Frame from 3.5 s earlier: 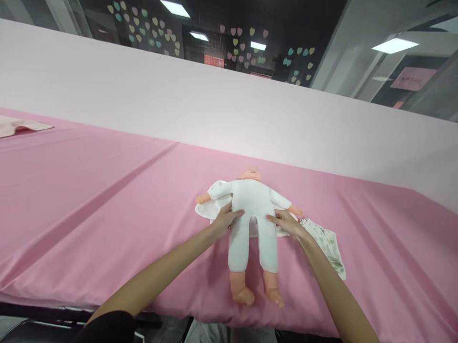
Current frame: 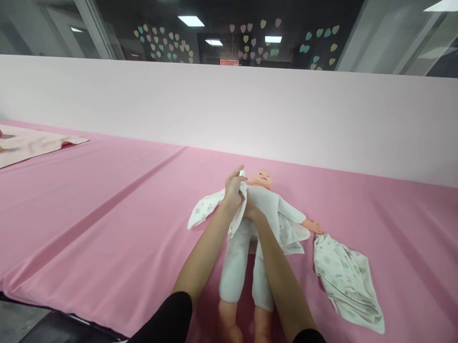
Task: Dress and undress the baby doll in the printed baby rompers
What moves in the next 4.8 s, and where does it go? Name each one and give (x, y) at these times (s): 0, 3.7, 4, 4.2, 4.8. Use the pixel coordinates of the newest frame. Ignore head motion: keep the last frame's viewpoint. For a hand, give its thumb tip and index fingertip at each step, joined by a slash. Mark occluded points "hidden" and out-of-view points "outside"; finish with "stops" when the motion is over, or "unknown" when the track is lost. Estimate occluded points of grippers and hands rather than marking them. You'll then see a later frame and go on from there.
white printed baby top: (233, 208) (248, 210) stops
right hand: (227, 191)/(230, 189) (275, 192)/(274, 187) (280, 194)/(279, 189) (301, 196)/(299, 191) (376, 197)/(374, 188)

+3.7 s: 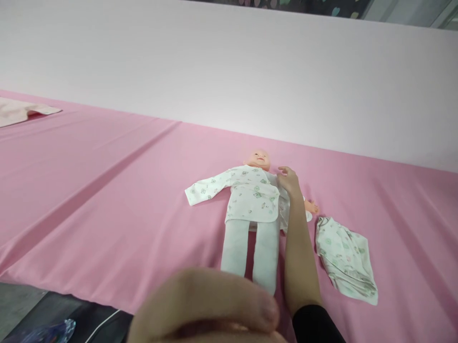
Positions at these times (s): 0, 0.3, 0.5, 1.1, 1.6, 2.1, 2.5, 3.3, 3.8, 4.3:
baby doll with white cloth body: (253, 208) (253, 208) (252, 206) (248, 210) (248, 208) (243, 209) stops
right hand: (279, 174)/(277, 168) (284, 176)/(282, 171) (307, 179)/(304, 173) (397, 181)/(395, 172) (274, 187)/(277, 181) (308, 180)/(308, 173) (310, 183)/(309, 173) (302, 179)/(295, 168) (261, 189)/(256, 173) (256, 171)/(255, 175)

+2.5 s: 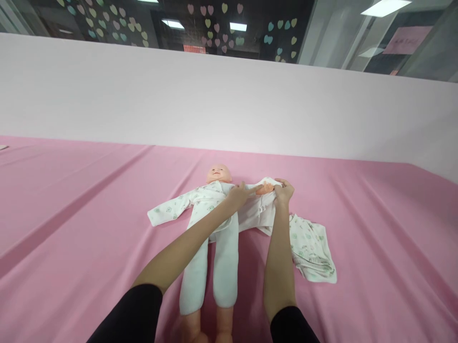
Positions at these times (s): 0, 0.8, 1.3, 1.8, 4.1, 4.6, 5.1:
baby doll with white cloth body: (215, 221) (215, 222) (214, 221) (214, 221) (214, 221) (217, 214) (217, 204)
white printed baby top: (225, 204) (224, 202) (214, 212) (216, 209) (228, 205) (218, 205) (222, 200)
left hand: (244, 193)/(258, 183) (250, 196)/(254, 194) (235, 175)/(234, 176) (210, 179)/(216, 179) (198, 198)/(192, 196) (216, 214)/(215, 182) (209, 203)/(199, 189)
right hand: (276, 187)/(275, 179) (265, 185)/(259, 177) (229, 199)/(224, 186) (225, 184)/(225, 188) (245, 187)/(247, 191) (220, 203)/(227, 186) (234, 201)/(240, 202)

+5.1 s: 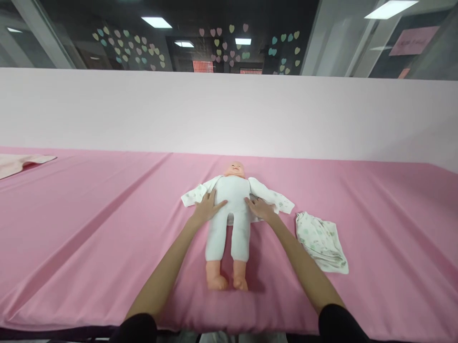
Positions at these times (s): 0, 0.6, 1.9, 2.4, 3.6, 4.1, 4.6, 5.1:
baby doll with white cloth body: (232, 203) outside stops
white printed baby top: (240, 196) (194, 228) stops
printed baby pants: (321, 242) (325, 250) (257, 334) (276, 276) (248, 337) hidden outside (244, 323)
left hand: (226, 201)/(216, 190) (198, 227)/(195, 221) (204, 183)/(216, 186) (190, 126)/(204, 131) (244, 148)/(249, 145) (345, 250)/(314, 232) (262, 238)/(259, 233) (249, 215)/(249, 209)
right hand: (248, 199)/(252, 201) (322, 235)/(327, 225) (299, 209)/(305, 191) (352, 125)/(367, 107) (267, 231)/(289, 255) (285, 217)/(313, 232) (281, 263)/(288, 253) (243, 219)/(248, 221)

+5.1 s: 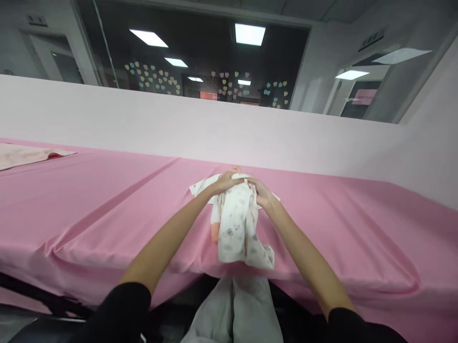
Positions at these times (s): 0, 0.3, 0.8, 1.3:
left hand: (245, 181)/(245, 181) (232, 191)/(234, 191) (233, 193)/(237, 194) (235, 196)/(239, 196)
right hand: (242, 180)/(244, 181) (235, 193)/(237, 192) (234, 199)/(232, 196) (238, 203)/(234, 197)

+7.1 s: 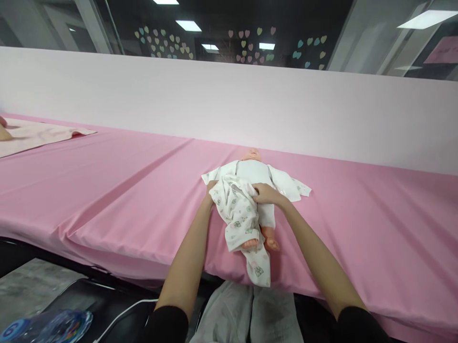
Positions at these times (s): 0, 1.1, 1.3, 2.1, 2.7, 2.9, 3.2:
printed baby pants: (240, 215) (250, 221) (252, 220) (256, 219) (255, 218) stops
left hand: (222, 177)/(223, 180) (253, 183)/(253, 181) (252, 181)/(253, 185) (257, 189)/(255, 195) (260, 195)/(257, 196) stops
right hand: (255, 199)/(254, 197) (263, 193)/(264, 196) (270, 187)/(270, 194) (263, 196)/(261, 190) (267, 192)/(262, 189) (264, 195)/(260, 191) (263, 198)/(261, 191)

